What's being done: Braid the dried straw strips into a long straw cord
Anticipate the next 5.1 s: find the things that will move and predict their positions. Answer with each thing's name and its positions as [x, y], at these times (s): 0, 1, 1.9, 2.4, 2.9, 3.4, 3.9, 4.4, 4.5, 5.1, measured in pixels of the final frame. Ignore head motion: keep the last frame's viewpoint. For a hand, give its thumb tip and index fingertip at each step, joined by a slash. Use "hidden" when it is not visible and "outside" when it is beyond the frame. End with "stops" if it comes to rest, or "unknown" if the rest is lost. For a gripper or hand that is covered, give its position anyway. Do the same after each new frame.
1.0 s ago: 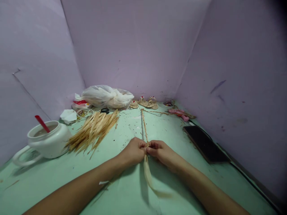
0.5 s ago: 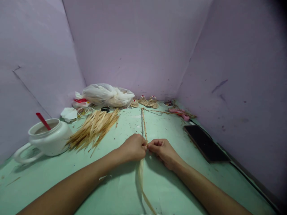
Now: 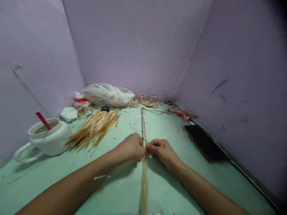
left hand: [143, 153]/[142, 159] [144, 151]/[143, 154] [149, 152]/[146, 153] [143, 152]/[142, 155] [154, 161]/[151, 165] [144, 147]/[144, 140] [145, 153]/[145, 154] [147, 154]/[146, 155] [148, 153]/[147, 155] [145, 154]/[144, 159]
right hand: [147, 148]/[146, 151] [147, 149]/[145, 151] [153, 140]/[154, 144] [149, 151]/[150, 151] [148, 151]/[150, 151] [147, 150]/[148, 150] [148, 152]/[150, 154] [151, 161]/[152, 168] [151, 161]/[154, 169] [148, 152]/[152, 154]

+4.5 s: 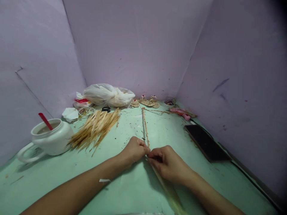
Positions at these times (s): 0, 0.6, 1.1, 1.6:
left hand: [148, 153]/[147, 155] [146, 154]/[144, 159] [156, 167]/[152, 170] [148, 155]/[147, 160]
right hand: [152, 161]/[154, 168] [149, 152]/[153, 154] [147, 154]/[149, 152] [147, 157]/[149, 154]

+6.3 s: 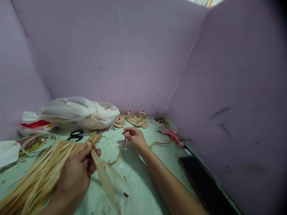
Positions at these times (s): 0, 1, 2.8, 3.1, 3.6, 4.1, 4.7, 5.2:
braided straw cord: [119, 155] [125, 141] [130, 134] [131, 135] [124, 136] [125, 137] [128, 138] [128, 136]
right hand: [124, 136]/[124, 131] [140, 143]/[141, 139] [128, 132]/[131, 134] [133, 129]/[134, 130] [124, 137]/[128, 137] [128, 135]/[125, 135] [128, 139]/[127, 141] [131, 137]/[132, 139]

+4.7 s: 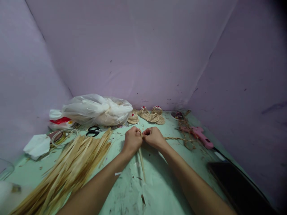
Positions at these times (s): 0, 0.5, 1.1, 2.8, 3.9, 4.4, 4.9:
braided straw cord: [143, 136] [142, 133] [143, 133] [145, 127] [145, 128] [143, 128] [142, 128]
right hand: [142, 136]/[142, 138] [146, 135]/[147, 136] [146, 133]/[145, 134] [146, 127]/[145, 129] [149, 125]/[147, 125] [144, 131]/[143, 130] [141, 132]/[140, 131]

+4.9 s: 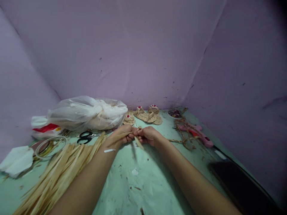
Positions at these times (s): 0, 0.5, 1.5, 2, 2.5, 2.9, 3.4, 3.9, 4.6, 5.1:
right hand: [137, 135]/[136, 134] [141, 135]/[140, 135] [140, 135]/[142, 135] [142, 135]/[143, 136] [142, 134]/[142, 136] [143, 134]/[143, 135] [143, 134]/[143, 137] [142, 135]/[142, 138] [143, 137]/[142, 139] [143, 137]/[142, 138]

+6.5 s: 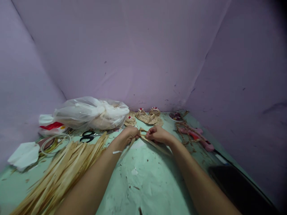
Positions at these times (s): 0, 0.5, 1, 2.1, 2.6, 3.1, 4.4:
right hand: [147, 139]/[147, 139] [151, 138]/[152, 139] [150, 132]/[152, 134] [142, 135]/[144, 133] [141, 134]/[145, 136] [142, 140]/[138, 141] [145, 138]/[143, 139]

